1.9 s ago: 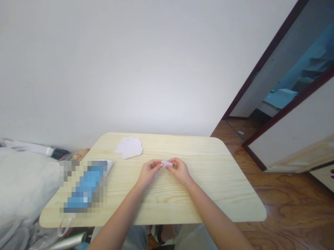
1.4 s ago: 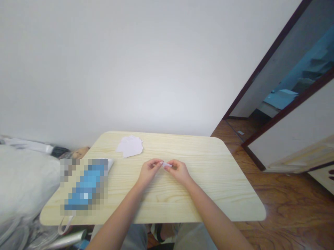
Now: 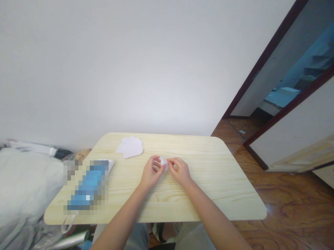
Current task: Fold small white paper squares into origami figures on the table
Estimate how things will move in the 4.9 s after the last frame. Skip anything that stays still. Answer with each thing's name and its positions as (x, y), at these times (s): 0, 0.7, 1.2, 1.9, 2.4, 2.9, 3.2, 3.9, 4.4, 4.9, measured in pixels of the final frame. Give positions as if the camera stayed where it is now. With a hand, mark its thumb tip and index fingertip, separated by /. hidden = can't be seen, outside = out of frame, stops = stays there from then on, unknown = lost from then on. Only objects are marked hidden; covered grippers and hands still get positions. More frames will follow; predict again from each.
left hand: (165, 166)/(160, 158) (159, 161)/(160, 160) (161, 162)/(161, 161) (160, 162)/(160, 162) (162, 164)/(161, 163) (162, 164)/(162, 165) (161, 162)/(161, 162) (164, 166)/(161, 157) (165, 166)/(167, 163) (163, 165)/(164, 165)

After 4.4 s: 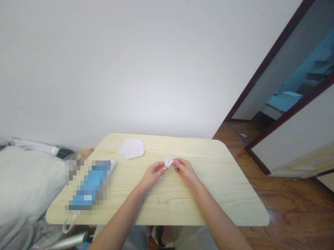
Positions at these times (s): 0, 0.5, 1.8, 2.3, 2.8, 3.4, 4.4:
right hand: (175, 161)/(173, 163) (167, 168)/(169, 161) (166, 171)/(169, 160) (167, 169)/(169, 160) (173, 162)/(175, 164) (173, 160)/(170, 167) (173, 163)/(171, 166)

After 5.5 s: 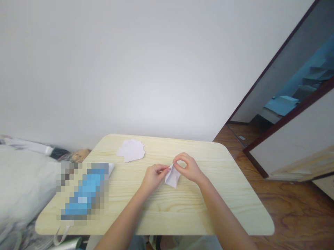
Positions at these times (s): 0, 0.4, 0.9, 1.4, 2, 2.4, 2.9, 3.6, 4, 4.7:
right hand: (176, 164)/(174, 165) (173, 166)/(173, 165) (173, 166)/(173, 167) (173, 169)/(172, 169) (173, 164)/(171, 164) (176, 163)/(176, 164) (174, 167)/(172, 157) (173, 165)/(173, 164) stops

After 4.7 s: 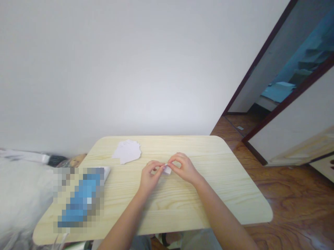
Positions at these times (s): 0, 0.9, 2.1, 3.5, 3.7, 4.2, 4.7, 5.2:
folded white paper: (168, 169) (162, 165) (165, 165) (164, 167) (164, 169) stops
left hand: (164, 167)/(165, 167) (156, 162)/(157, 162) (163, 165)/(164, 162) (163, 166)/(164, 163) stops

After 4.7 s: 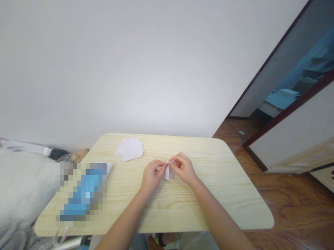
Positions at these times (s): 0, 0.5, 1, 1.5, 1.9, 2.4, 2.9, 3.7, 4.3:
folded white paper: (169, 171) (166, 170) (172, 171) (177, 172) (169, 162) (170, 166) stops
left hand: (166, 166)/(167, 166) (164, 166)/(166, 165) (165, 166)/(169, 161) (174, 175)/(175, 171) (166, 167)/(167, 165) stops
right hand: (171, 163)/(169, 162) (171, 163)/(170, 165) (174, 158)/(173, 158) (174, 158)/(172, 161) (172, 164)/(171, 159) (172, 165)/(173, 164) (177, 159)/(176, 161) (172, 165)/(172, 166) (172, 165)/(172, 165)

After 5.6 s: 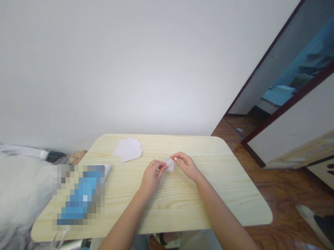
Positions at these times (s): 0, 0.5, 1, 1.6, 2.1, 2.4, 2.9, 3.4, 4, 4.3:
folded white paper: (170, 164) (170, 164) (168, 163) (170, 166) (170, 167) (168, 165) (164, 160) (167, 160) (167, 164) (168, 164)
left hand: (165, 167)/(166, 167) (167, 169)/(166, 167) (165, 167)/(166, 166) (167, 168)/(168, 168) (166, 167)/(167, 168) (163, 164)/(164, 166) (159, 159)/(158, 160) (162, 163)/(160, 159) (165, 165)/(166, 162) (165, 166)/(167, 163)
right hand: (175, 159)/(172, 159) (171, 166)/(169, 163) (171, 166)/(171, 165) (171, 166)/(171, 166) (172, 166)/(172, 166) (181, 155)/(180, 157) (165, 168)/(167, 164) (166, 165)/(163, 162) (168, 163)/(166, 167) (170, 165)/(170, 173)

